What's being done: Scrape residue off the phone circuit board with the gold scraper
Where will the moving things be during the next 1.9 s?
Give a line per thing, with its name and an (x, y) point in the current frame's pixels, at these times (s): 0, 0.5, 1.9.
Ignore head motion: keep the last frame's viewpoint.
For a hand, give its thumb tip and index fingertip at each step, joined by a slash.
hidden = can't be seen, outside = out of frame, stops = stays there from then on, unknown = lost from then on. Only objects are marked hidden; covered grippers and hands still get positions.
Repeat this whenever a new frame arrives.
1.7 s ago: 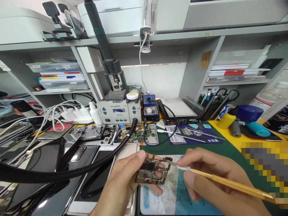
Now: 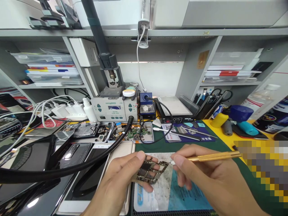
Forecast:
phone circuit board: (151, 170) (151, 173) (149, 177)
left hand: (149, 150)/(161, 165) (152, 151)/(164, 171) (149, 149)/(164, 170)

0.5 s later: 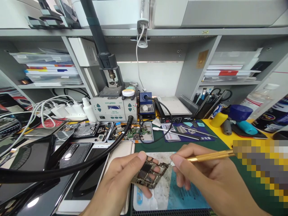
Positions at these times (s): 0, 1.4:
gold scraper: (204, 158) (206, 152)

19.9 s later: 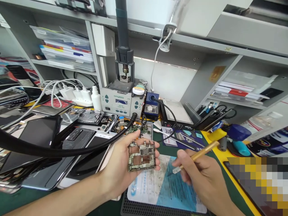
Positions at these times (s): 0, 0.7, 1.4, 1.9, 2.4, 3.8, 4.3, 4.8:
phone circuit board: (142, 156) (142, 158) (141, 158) (136, 160) (142, 163) (145, 161) (144, 158) (144, 158)
gold scraper: (197, 156) (195, 177) (188, 174) (186, 172) (188, 171) (189, 167) (196, 169) (199, 175)
left hand: (142, 131)/(156, 145) (143, 134)/(157, 147) (144, 135)/(153, 143) (133, 148)/(140, 137) (142, 148)/(149, 142) (148, 137)/(160, 151) (145, 136)/(158, 149) (145, 135)/(159, 148)
right hand: (176, 153)/(173, 173) (167, 173)/(161, 176) (163, 173)/(159, 173) (164, 177)/(164, 175) (166, 175)/(166, 177) (165, 165)/(161, 174) (173, 164)/(171, 179) (172, 169)/(170, 181)

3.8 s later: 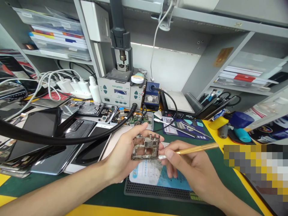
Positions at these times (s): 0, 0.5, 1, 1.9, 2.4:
gold scraper: (189, 151) (196, 152) (199, 158) (207, 183) (204, 189)
right hand: (165, 150)/(161, 158) (173, 149)/(171, 163) (173, 154)/(171, 164) (175, 164)/(166, 165) (172, 164)/(164, 163)

